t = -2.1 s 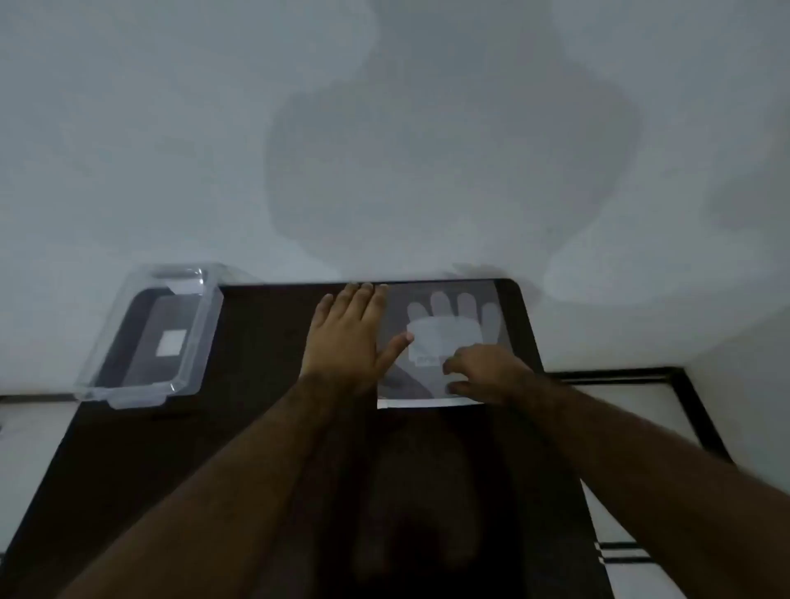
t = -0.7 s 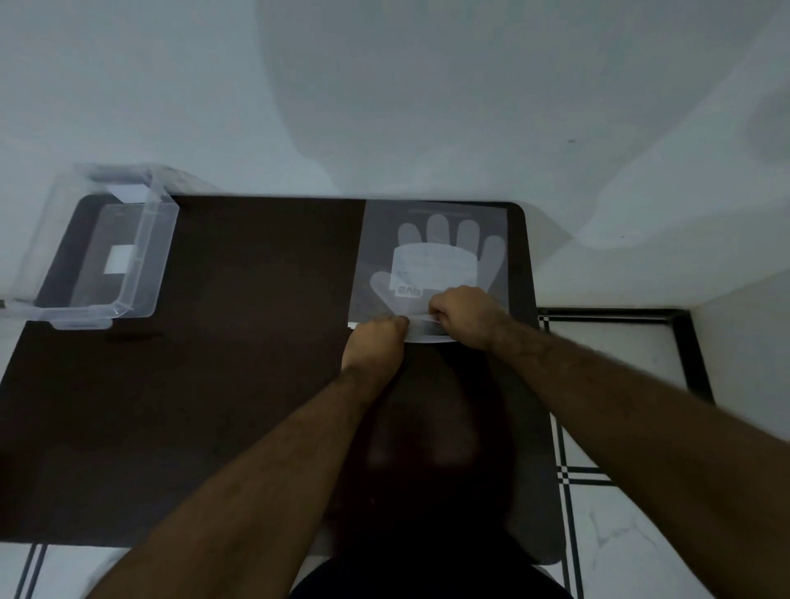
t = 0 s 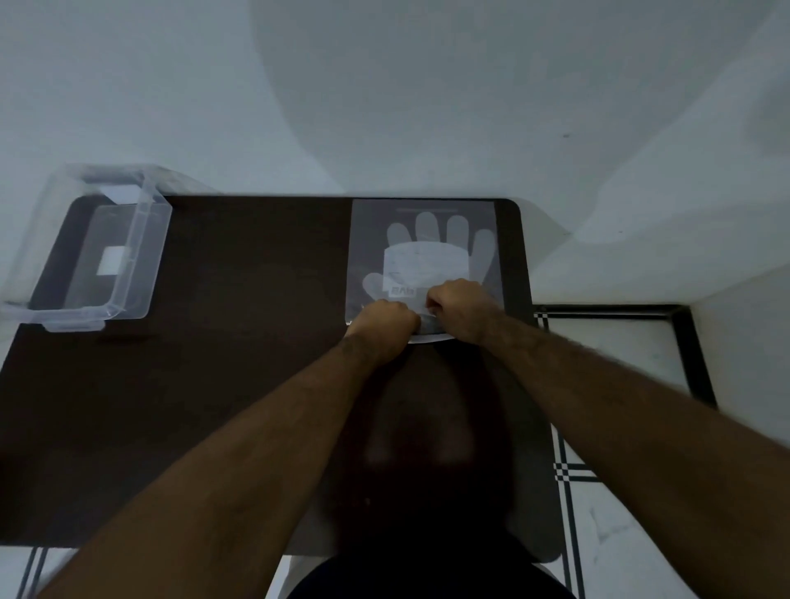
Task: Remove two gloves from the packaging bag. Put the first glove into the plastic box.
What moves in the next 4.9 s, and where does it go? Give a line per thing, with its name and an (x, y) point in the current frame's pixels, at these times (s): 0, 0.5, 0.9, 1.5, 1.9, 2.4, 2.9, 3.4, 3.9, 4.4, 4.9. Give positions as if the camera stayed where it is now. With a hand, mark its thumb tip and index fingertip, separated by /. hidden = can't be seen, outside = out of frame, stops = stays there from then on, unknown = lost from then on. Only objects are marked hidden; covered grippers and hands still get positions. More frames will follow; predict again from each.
clear plastic glove: (431, 272) (431, 272) (429, 278) (419, 366) (408, 414) (403, 425) (400, 423) (401, 426) (403, 421) stops
clear plastic glove: (431, 272) (431, 272) (429, 278) (420, 366) (408, 413) (404, 424) (401, 422) (402, 425) (404, 420) (404, 422) (391, 434)
left hand: (407, 330)/(411, 327) (410, 319)/(414, 311) (404, 328)/(413, 314) (379, 440)/(389, 420) (354, 507)/(367, 488) (355, 504)/(360, 488) (309, 527)/(322, 491) (299, 511)/(307, 507) (358, 493)/(364, 486) (356, 486)/(362, 484) (344, 502)/(350, 492)
right hand: (433, 304)/(435, 311) (422, 268)/(427, 269) (419, 273)/(423, 269) (421, 280)/(423, 255) (414, 320)/(420, 298) (383, 488)/(389, 472) (375, 484)/(383, 463) (346, 504)/(354, 498) (367, 481)/(366, 488) (380, 474)/(378, 482) (392, 470)/(392, 477)

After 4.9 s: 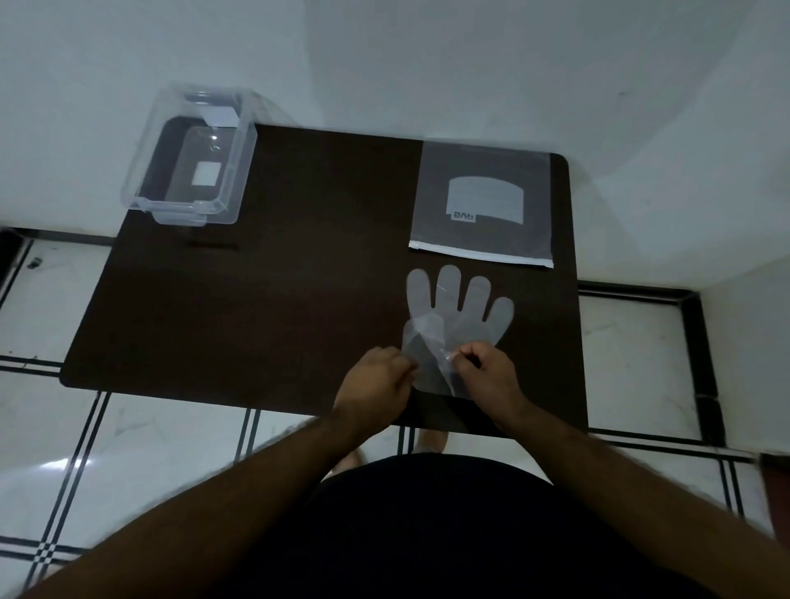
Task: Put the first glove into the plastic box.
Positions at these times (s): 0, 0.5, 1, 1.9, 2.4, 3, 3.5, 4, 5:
clear plastic glove: (454, 331) (460, 329) (498, 266) (305, 150) (153, 75) (98, 12) (170, 94) (198, 143) (201, 163)
left hand: (414, 374)/(417, 371) (421, 368)/(416, 359) (463, 264)/(457, 205) (263, 114)/(265, 106) (105, 32)/(104, 27) (65, 18)/(64, 8) (137, 143)/(135, 137) (153, 176)/(164, 171) (186, 178)/(184, 180)
right hand: (454, 355)/(453, 362) (472, 341)/(468, 345) (493, 235)/(494, 241) (347, 107)/(340, 98) (171, 15)/(165, 8) (149, 11)/(145, 6) (206, 143)/(209, 149) (225, 185)/(227, 185) (204, 202)/(212, 195)

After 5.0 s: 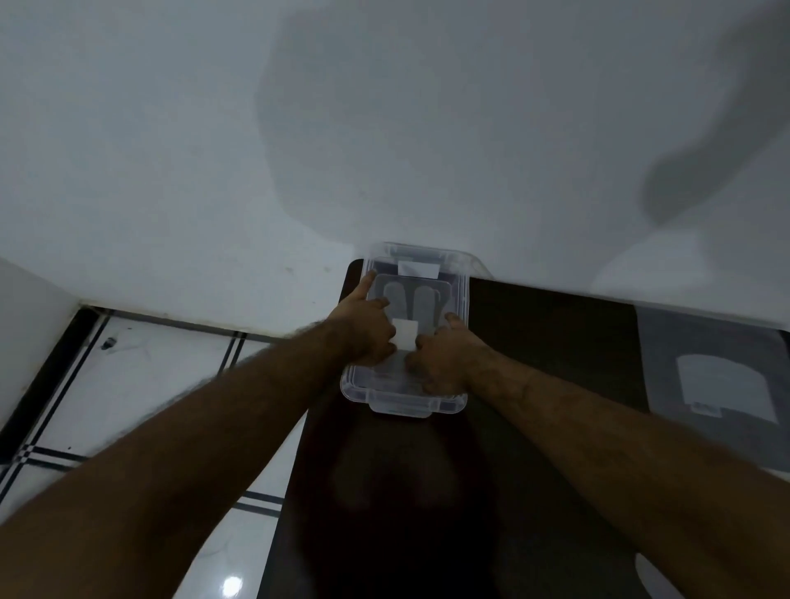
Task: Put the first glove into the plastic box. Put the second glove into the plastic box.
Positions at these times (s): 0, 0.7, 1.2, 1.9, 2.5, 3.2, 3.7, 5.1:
clear plastic glove: (412, 331) (412, 330) (418, 331) (416, 347) (416, 347) (416, 347) hidden hidden
clear plastic glove: hidden hidden hidden (706, 568) outside (640, 551) (468, 397) (415, 289)
left hand: (394, 348)/(378, 340) (405, 328)/(402, 298) (396, 346)/(396, 335) outside outside (643, 586)/(684, 595) (422, 369)/(431, 376) (366, 325)/(374, 317)
right hand: (420, 382)/(415, 364) (419, 378)/(417, 354) (428, 371)/(426, 356) outside outside outside/(778, 593) (526, 383)/(522, 369) (448, 319)/(446, 323)

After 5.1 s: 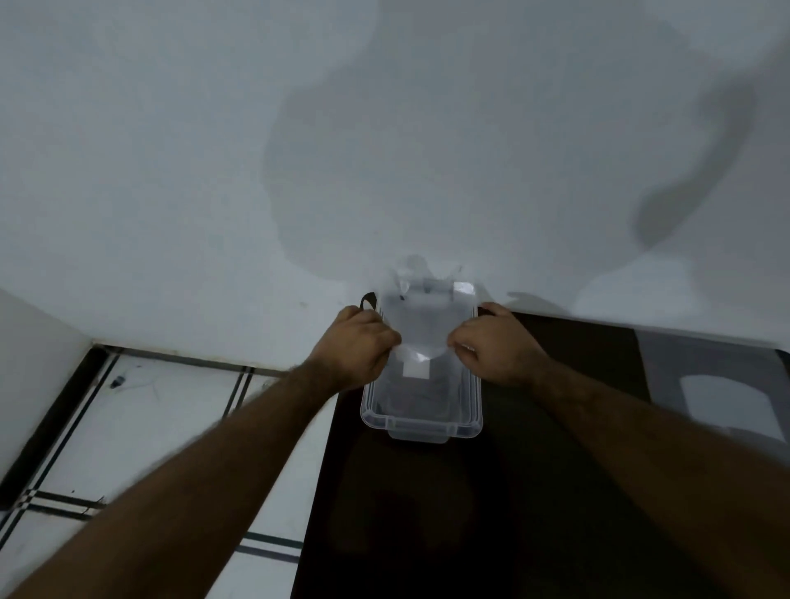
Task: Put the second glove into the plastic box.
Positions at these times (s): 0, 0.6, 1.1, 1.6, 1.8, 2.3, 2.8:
clear plastic glove: (425, 319) (423, 351) (421, 354) stops
left hand: (382, 353)/(389, 346) (382, 371)/(385, 372) (408, 403)/(384, 389) (411, 367)/(400, 359) (412, 340)/(417, 321) (406, 340)/(410, 320) (401, 371)/(394, 366)
right hand: (460, 345)/(457, 349) (457, 385)/(458, 387) (453, 393)/(442, 384) (444, 398)/(439, 387) (444, 396)/(440, 385) (442, 399)/(437, 388) (447, 396)/(448, 388)

